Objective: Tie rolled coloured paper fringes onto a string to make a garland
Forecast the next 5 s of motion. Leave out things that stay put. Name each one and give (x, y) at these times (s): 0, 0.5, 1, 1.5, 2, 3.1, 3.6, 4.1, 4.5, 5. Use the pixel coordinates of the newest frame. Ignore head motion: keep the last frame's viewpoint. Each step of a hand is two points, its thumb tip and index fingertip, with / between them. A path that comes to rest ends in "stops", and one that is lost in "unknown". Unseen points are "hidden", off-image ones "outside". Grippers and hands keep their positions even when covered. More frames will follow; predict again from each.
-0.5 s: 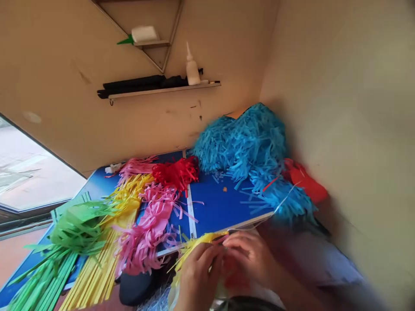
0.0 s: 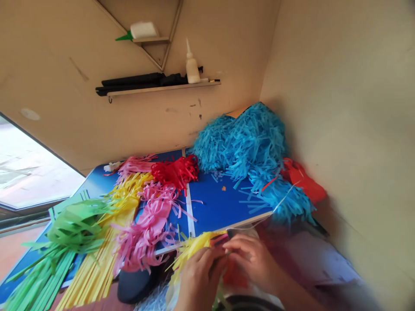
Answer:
rolled green paper fringe: (213, 268) (211, 265) (214, 265) (213, 265) (217, 271) hidden hidden (236, 262) (228, 267) (228, 272)
white string: (283, 200) (282, 197) (283, 198) (282, 198) (281, 199) (273, 210) (275, 198) (271, 210) (234, 245) (234, 249)
right hand: (226, 254)/(222, 252) (227, 259)/(224, 249) (227, 251)/(227, 256) (230, 250)/(229, 253) (231, 249)/(227, 249) (255, 216)/(254, 213) (297, 168)/(301, 166) (271, 209)/(270, 216) (241, 248)/(240, 255) (238, 253)/(238, 263)

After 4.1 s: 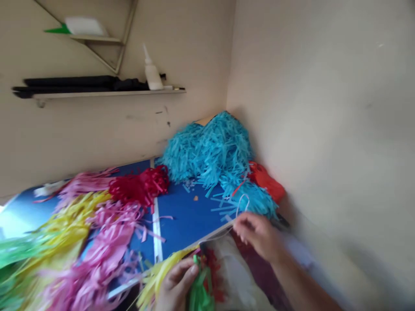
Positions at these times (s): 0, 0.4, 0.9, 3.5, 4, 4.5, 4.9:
multicoloured paper tassel garland: (178, 270) (178, 270) (178, 270) (141, 183) (182, 297) (150, 301) outside
rolled green paper fringe: (201, 287) (190, 297) (191, 304) (151, 91) (219, 221) (198, 247) (170, 296)
white string: (235, 220) (198, 268) (198, 274) (210, 168) outside outside outside
left hand: (194, 267)/(193, 264) (188, 273)/(187, 271) (190, 277)/(190, 274) unknown
right hand: (234, 219)/(235, 227) (205, 270)/(204, 279) (202, 277)/(201, 290) (195, 106)/(197, 125) (207, 209)/(218, 213) (184, 238)/(196, 242) (99, 296)/(128, 293)

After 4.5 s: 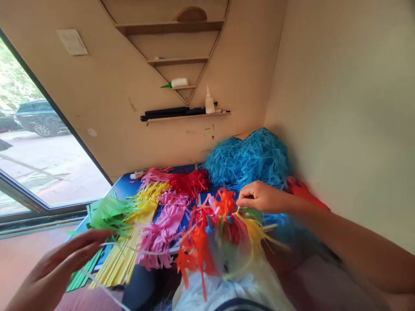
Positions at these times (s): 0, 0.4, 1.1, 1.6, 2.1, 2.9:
multicoloured paper tassel garland: (217, 235) (213, 256) (186, 266) (218, 270) (237, 268) (241, 235)
rolled green paper fringe: (245, 216) (231, 232) (202, 242) (232, 251) hidden hidden
white string: (139, 249) (172, 285) (257, 181) (309, 203) (247, 234) (253, 211)
left hand: (102, 234)/(106, 232) (206, 222)/(211, 215) (182, 234)/(184, 236) (219, 238)/(218, 241) (240, 235)/(241, 236) (230, 207)/(229, 215)
right hand: (237, 206)/(243, 215) (201, 216)/(210, 222) (293, 147)/(304, 162) (397, 157)/(405, 172) (251, 242)/(247, 242) (253, 212)/(262, 220)

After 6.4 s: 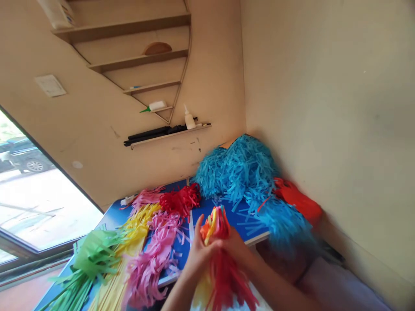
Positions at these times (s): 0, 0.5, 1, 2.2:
multicoloured paper tassel garland: (219, 255) (218, 261) (218, 263) (219, 264)
left hand: (221, 236)/(206, 214) (210, 253)/(209, 233) (202, 250)/(202, 241) (190, 273)/(194, 231)
right hand: (207, 240)/(205, 225) (208, 245)/(206, 230) (213, 257)/(207, 233) (222, 266)/(211, 234)

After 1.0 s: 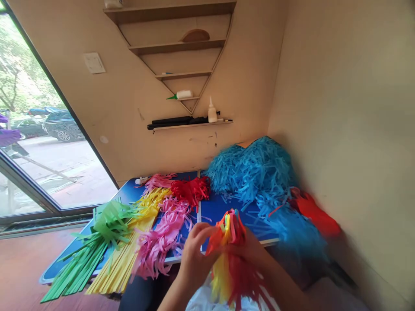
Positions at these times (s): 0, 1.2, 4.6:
multicoloured paper tassel garland: (230, 255) (230, 256) (167, 238)
left hand: (216, 239)/(215, 231) (202, 258)/(210, 220) (181, 238)/(187, 230)
right hand: (226, 248)/(220, 224) (234, 259)/(223, 227) (201, 242)/(192, 247)

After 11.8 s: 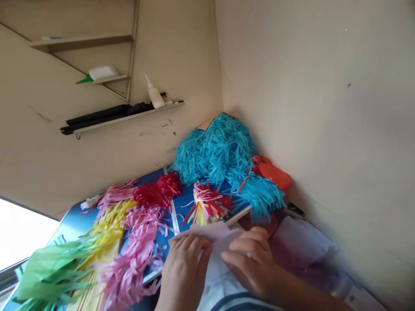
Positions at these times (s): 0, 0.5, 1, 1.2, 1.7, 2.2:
white printed cardboard sheet: (207, 238) (209, 252) outside outside outside outside
left hand: (210, 246)/(210, 253) (211, 257)/(212, 269) unknown
right hand: (226, 252)/(222, 247) (241, 261)/(231, 258) outside outside outside outside

